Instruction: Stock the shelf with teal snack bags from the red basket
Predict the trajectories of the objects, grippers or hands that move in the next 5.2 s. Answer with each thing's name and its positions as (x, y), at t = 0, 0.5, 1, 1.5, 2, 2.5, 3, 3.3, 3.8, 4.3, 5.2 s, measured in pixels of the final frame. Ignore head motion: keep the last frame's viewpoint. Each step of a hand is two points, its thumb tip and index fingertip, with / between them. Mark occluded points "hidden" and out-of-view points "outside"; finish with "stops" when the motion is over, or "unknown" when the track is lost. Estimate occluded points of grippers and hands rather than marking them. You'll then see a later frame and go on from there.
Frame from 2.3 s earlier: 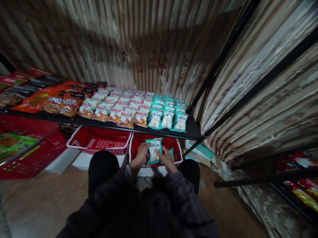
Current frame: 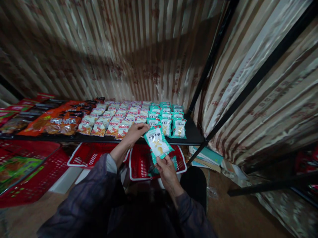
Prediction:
teal snack bag: (158, 143) (157, 146) (160, 146) (162, 145) (166, 139) (155, 145) (154, 145) (155, 147) (159, 150) (164, 149) (168, 146)
left hand: (152, 128)/(150, 129) (157, 129)/(152, 132) (156, 128)/(153, 132) (158, 127)/(156, 132) (157, 133)/(157, 134) (148, 130)/(147, 135) (142, 133)/(144, 135) (146, 135)/(146, 136) (155, 137)/(152, 136) (154, 134)/(153, 135) (161, 133)/(156, 136)
right hand: (157, 157)/(160, 154) (160, 159)/(161, 157) (173, 150)/(173, 153) (174, 152)/(174, 149) (176, 149)/(174, 143) (156, 162)/(147, 158) (169, 151)/(169, 153) (168, 152)/(169, 152) (173, 153)/(174, 155) (179, 154)/(179, 154) (182, 152)/(185, 146)

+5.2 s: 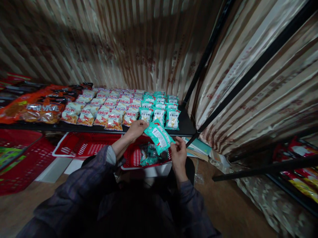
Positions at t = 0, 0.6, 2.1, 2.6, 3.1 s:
teal snack bag: (159, 137) (155, 138) (168, 137) (183, 126) (192, 101)
left hand: (152, 124)/(147, 127) (152, 126)/(149, 129) (170, 133)/(166, 132) (184, 123)/(179, 121) (190, 105)/(183, 102)
right hand: (172, 143)/(176, 138) (155, 151)/(157, 137) (174, 140)/(173, 136) (186, 126)/(184, 125) (195, 102)/(195, 104)

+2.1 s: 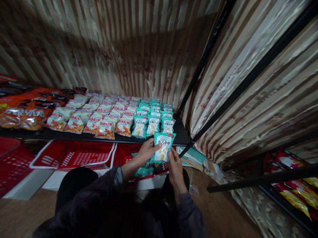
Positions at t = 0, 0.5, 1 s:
teal snack bag: (162, 147) (178, 136) (187, 111)
left hand: (165, 145)/(161, 142) (179, 134)/(174, 131) (185, 114)/(178, 111)
right hand: (169, 151)/(168, 146) (181, 137)/(179, 135) (190, 112)/(190, 113)

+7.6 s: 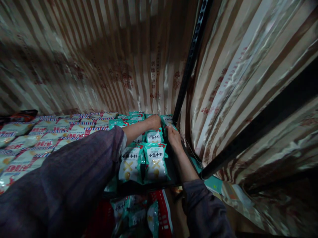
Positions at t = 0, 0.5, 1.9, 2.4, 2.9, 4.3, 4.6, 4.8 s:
teal snack bag: (169, 125) (170, 127) (168, 124) (168, 124) (168, 124) (163, 131) stops
right hand: (170, 126)/(164, 129) (168, 134)/(161, 133) (175, 123)/(169, 128) (175, 124)/(169, 128) (175, 127)/(169, 125) outside/(130, 231) (132, 215)/(131, 221) (132, 214)/(132, 221)

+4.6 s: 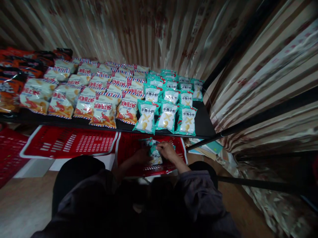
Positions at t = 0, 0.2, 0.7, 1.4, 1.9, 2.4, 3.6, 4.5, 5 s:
teal snack bag: (155, 154) (155, 155) (159, 159) (161, 168) (148, 150) (158, 152) (149, 147) (153, 136) (151, 135)
left hand: (154, 159)/(153, 151) (153, 160)/(153, 152) (147, 165)/(148, 154) (162, 153)/(157, 145) (144, 133)/(143, 126) (150, 151)/(151, 136) (146, 157)/(147, 142) (146, 160)/(145, 135) (151, 165)/(146, 143)
right hand: (156, 148)/(155, 151) (159, 146)/(157, 150) (168, 139)/(167, 145) (159, 137)/(163, 133) (171, 128)/(170, 126) (180, 122)/(176, 126) (172, 132)/(169, 121) (163, 152)/(168, 142) (161, 149)/(166, 139)

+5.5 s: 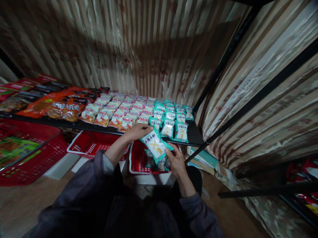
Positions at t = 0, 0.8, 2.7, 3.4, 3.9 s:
teal snack bag: (156, 145) (164, 145) (162, 141) (161, 143) (163, 144)
right hand: (165, 149)/(166, 144) (176, 149)/(177, 150) (164, 160)/(157, 158) (171, 153)/(177, 149) (174, 152)/(173, 155)

